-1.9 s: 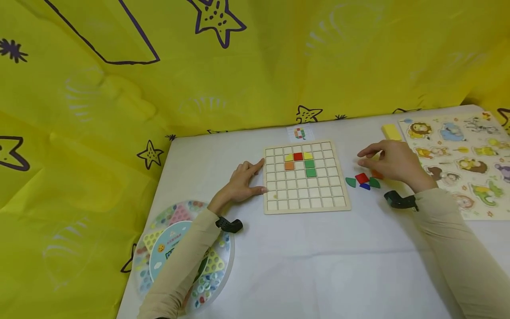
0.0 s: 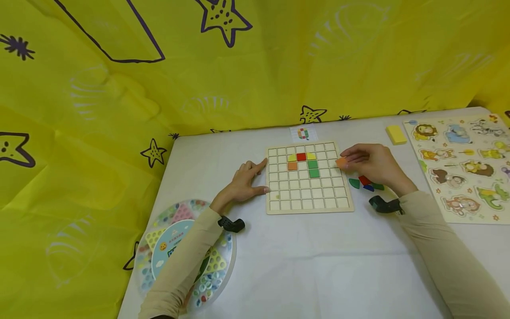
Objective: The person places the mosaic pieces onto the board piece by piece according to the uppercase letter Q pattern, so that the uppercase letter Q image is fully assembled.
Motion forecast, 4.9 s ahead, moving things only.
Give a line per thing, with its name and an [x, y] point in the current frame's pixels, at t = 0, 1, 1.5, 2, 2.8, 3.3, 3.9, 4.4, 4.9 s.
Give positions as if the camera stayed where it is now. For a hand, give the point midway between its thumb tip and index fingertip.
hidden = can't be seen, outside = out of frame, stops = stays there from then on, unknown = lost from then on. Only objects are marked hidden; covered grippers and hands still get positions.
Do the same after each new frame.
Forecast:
orange square tile: [342, 163] [308, 165] [298, 172] [294, 174] stops
right hand: [346, 161] [315, 166] [305, 172] [301, 175] [300, 175] [314, 171] [350, 170] [359, 184] [358, 183]

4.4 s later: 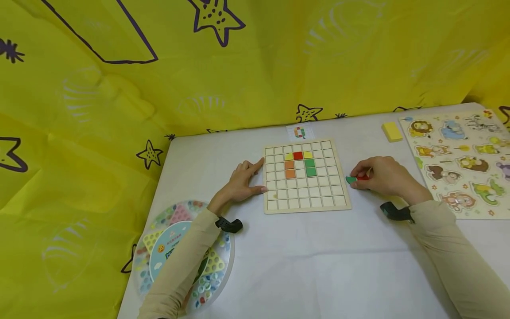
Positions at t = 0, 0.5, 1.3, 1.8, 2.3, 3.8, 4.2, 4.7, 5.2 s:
green quarter-circle tile: [351, 180] [349, 179] [330, 164] [310, 170] [296, 179] [291, 183] stops
right hand: [356, 182] [354, 181] [335, 166] [315, 173] [302, 182] [308, 182] [347, 174] [367, 179] [365, 175]

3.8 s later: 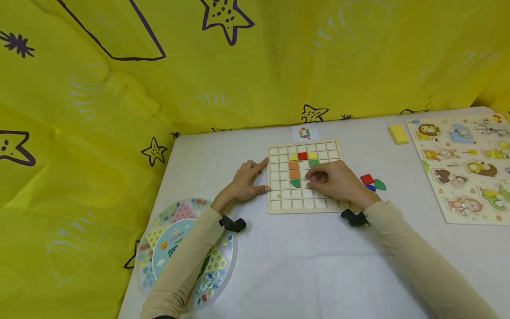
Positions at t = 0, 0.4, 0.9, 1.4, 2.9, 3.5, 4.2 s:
red square tile: [367, 179] [367, 179] [367, 179] [365, 180] [312, 179] [307, 182] [306, 183]
right hand: [313, 183] [353, 176] [372, 181] [371, 177] [319, 182] stops

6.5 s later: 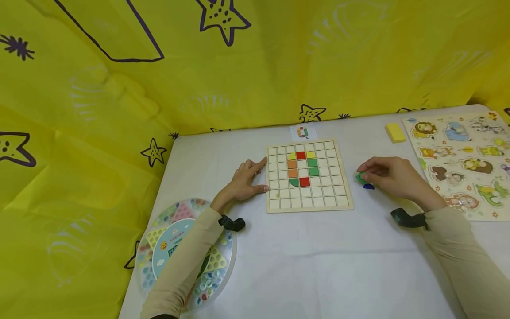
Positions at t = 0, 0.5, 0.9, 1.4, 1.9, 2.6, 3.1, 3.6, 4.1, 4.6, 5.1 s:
green quarter-circle tile: [362, 178] [336, 177] [321, 178] [316, 180] stops
blue semicircle tile: [369, 186] hidden hidden hidden hidden hidden [369, 185] [357, 176] [341, 176] [335, 176] hidden
right hand: [365, 175] [341, 177] [326, 180] [320, 182] [324, 179] [368, 183] [372, 188] [361, 179] [347, 178] [340, 180] unknown

